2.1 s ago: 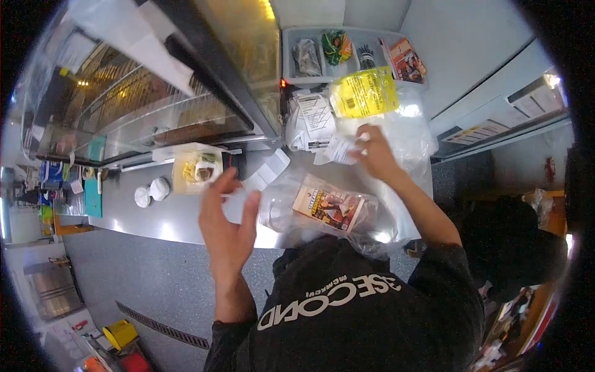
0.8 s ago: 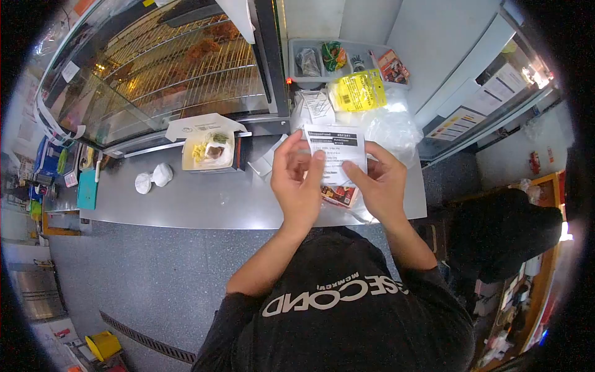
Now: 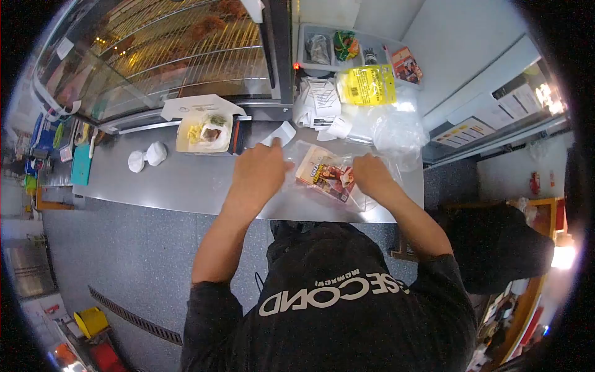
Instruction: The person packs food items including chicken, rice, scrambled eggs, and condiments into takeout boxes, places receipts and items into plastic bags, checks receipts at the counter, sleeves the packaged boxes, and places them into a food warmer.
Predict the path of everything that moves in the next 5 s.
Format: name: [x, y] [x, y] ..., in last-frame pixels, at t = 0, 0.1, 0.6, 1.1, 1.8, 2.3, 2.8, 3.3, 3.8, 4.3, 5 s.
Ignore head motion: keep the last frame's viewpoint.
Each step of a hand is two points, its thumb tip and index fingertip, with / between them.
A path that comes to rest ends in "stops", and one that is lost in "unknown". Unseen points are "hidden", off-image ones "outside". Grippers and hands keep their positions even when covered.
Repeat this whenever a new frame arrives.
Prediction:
red printed takeout box: [327, 175] [321, 175] [351, 176] [329, 176] [321, 176] [316, 162] [301, 177] [309, 145] [338, 184] [328, 198] [329, 194]
clear plastic bag: [342, 179] [348, 183] [365, 179] [349, 186] [328, 155] [335, 169] [353, 158] [371, 149] [353, 175] [326, 215] [327, 214]
left hand: [282, 162]/[277, 141] [298, 168]/[296, 147] [318, 143]/[333, 124] [298, 136]/[319, 120] [326, 171]/[316, 131] [346, 176]/[354, 165] [280, 140]/[314, 145] [314, 184]/[287, 125] [340, 156]/[342, 140] [332, 190]/[335, 178] [337, 184]/[338, 174]
right hand: [353, 176]/[354, 172] [336, 193]/[334, 186] [322, 202]/[326, 193] [385, 204]/[378, 193] [329, 172]/[343, 151] [318, 175]/[326, 153] [311, 133]/[297, 130] [347, 130]/[337, 115] [343, 168]/[342, 161] [356, 75]/[352, 71] [353, 50]/[349, 45]

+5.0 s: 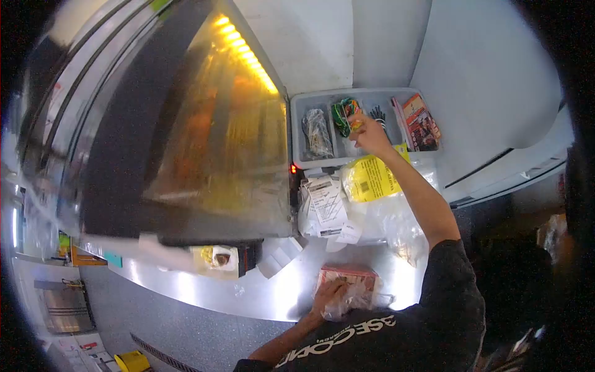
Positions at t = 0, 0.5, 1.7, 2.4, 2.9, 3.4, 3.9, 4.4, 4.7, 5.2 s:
red printed takeout box: [347, 284] [334, 297] [331, 307] [333, 306] [332, 303] [328, 302] stops
clear plastic bag: [348, 298] [346, 310] [352, 291] [341, 280] [340, 278] [345, 283] [345, 279] [344, 278] [347, 284] [347, 285]
left hand: [346, 297]/[347, 286] [336, 302]/[342, 294] [332, 295]/[333, 293] [323, 292]/[325, 287] [324, 293]/[326, 288] [323, 296]/[333, 290] [323, 295]/[330, 286] [323, 292]/[319, 287] [318, 276]/[312, 272] [289, 258]/[285, 252]
right hand: [353, 137]/[348, 131] [344, 286]/[341, 284] [332, 302]/[333, 297] [329, 302]/[333, 300] [329, 301]/[332, 300] [327, 300]/[331, 294] stops

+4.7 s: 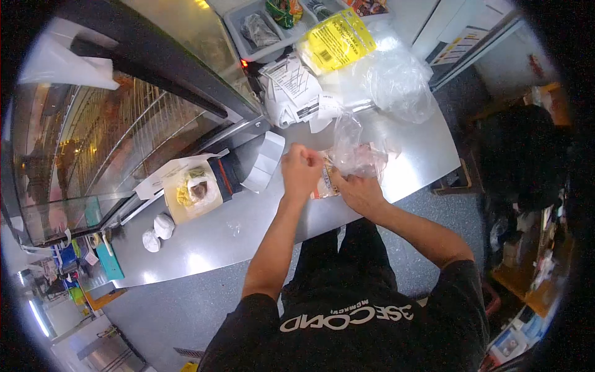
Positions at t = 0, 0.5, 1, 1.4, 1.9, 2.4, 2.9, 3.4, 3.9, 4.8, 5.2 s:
red printed takeout box: [342, 173] [339, 174] [332, 212] [332, 212] [332, 212] [341, 178] [334, 189] [338, 181] [419, 235] [513, 288] [540, 267]
clear plastic bag: [351, 153] [352, 154] [345, 181] [345, 181] [345, 181] [351, 159] [347, 162] [349, 158] [432, 222] [511, 303] [538, 278]
strip of white labels: [264, 162] [258, 159] [292, 239] [286, 256] [292, 239] [320, 250] hidden hidden hidden [521, 278] [537, 256]
small white sticker label: hidden hidden hidden hidden hidden [366, 176] [353, 179] [354, 178] [424, 239] hidden hidden
left hand: [314, 160]/[305, 155] [275, 162]/[267, 158] [283, 217]/[283, 218] [284, 232]/[283, 230] [288, 205]/[288, 197] [333, 227]/[354, 201] [337, 222]/[351, 192] [330, 206]/[325, 199] [392, 236]/[388, 216] [528, 278]/[526, 274] [542, 255]/[541, 249]
right hand: [343, 183]/[337, 172] [339, 184]/[336, 172] [307, 241]/[279, 215] [303, 250]/[292, 233] [330, 246]/[330, 243] [371, 171]/[372, 155] [356, 169]/[358, 150] [358, 171]/[363, 146] [442, 242]/[450, 220] [505, 298]/[504, 291] [540, 277]/[538, 272]

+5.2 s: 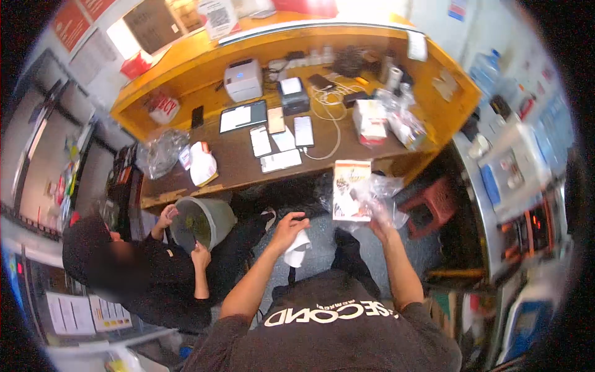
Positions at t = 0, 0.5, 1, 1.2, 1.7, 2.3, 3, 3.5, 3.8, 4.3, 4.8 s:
red printed takeout box: [352, 191] [336, 130] [336, 130] [336, 130] [336, 130] [336, 130] hidden hidden hidden hidden hidden
clear plastic bag: [372, 195] [349, 123] [349, 123] [349, 123] [349, 123] [349, 123] hidden hidden hidden hidden hidden
strip of white labels: [297, 248] [283, 245] hidden hidden hidden [255, 163] [285, 365] outside outside outside outside
curled printed receipt: [291, 86] [291, 86] [291, 86] [291, 86] [299, 87] [275, 109] [273, 331] outside outside outside outside
left hand: [306, 220]/[302, 213] [271, 222]/[267, 223] [243, 141]/[237, 124] [244, 132]/[236, 117] [244, 131]/[235, 118] [244, 157]/[238, 152] [286, 369]/[273, 371] outside outside outside outside
right hand: [366, 199]/[362, 195] [361, 154]/[365, 150] [294, 97]/[298, 87] [294, 95]/[302, 83] [299, 98]/[303, 94] [277, 109]/[276, 108] [272, 325]/[254, 340] outside outside outside outside

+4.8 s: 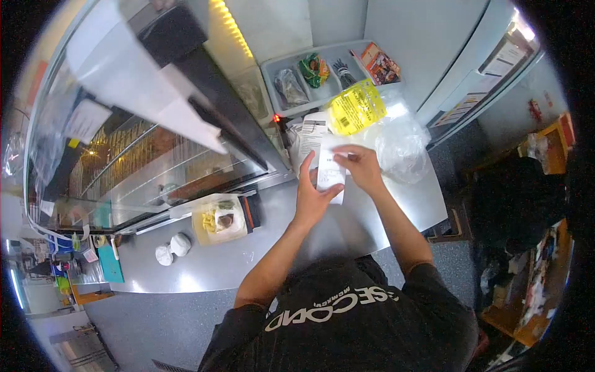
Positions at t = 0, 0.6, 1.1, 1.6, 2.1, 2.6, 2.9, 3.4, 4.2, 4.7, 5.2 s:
strip of white labels: [332, 170] [324, 136] [311, 183] [277, 232] [272, 243] [267, 239] [265, 241] stops
left hand: [341, 186]/[311, 154] [338, 160]/[324, 158] [324, 211]/[308, 208] [238, 248]/[213, 252] [224, 238]/[214, 232] [222, 241]/[216, 235] [143, 258]/[141, 255] [78, 240]/[79, 236] [73, 244]/[79, 241] [157, 274]/[154, 268] [165, 300]/[155, 290]
right hand: [339, 163]/[335, 151] [328, 144]/[320, 107] [318, 195]/[306, 168] [279, 237]/[271, 223] [262, 237]/[265, 224] [259, 229]/[272, 213] [255, 230]/[270, 212] [249, 245]/[268, 242] [216, 280]/[227, 280] [193, 276]/[200, 272] [180, 290]/[179, 278]

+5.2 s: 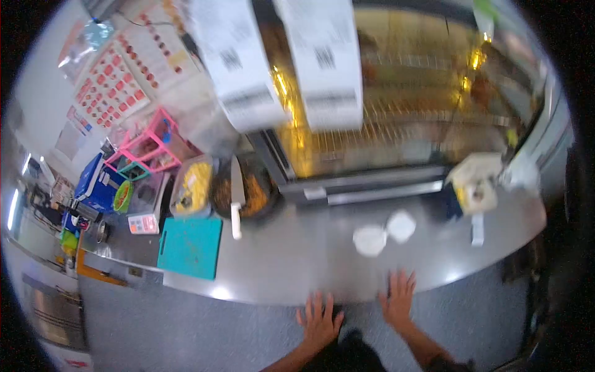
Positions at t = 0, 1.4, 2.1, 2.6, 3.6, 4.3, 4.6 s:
blue and orange takeout box: hidden [367, 274] [381, 282] [369, 298] [335, 295] [294, 217] [294, 217]
blue and orange takeout box: hidden hidden hidden [359, 322] [257, 339] [297, 272] [310, 264]
paper-wrapped rice portion: [369, 240] [369, 240] [369, 240] [369, 240] hidden [364, 240] [347, 267]
left hand: [340, 314]/[331, 297] [355, 289]/[354, 284] [357, 269]/[354, 264] [361, 309]/[355, 292] [220, 340]/[224, 329] [273, 254]/[280, 249] [286, 243]/[295, 235]
right hand: [381, 294]/[394, 273] [371, 264]/[373, 258] [387, 302]/[389, 296] [375, 311]/[375, 304] [333, 280]/[330, 266] [364, 255]/[365, 227] [351, 288]/[339, 255]

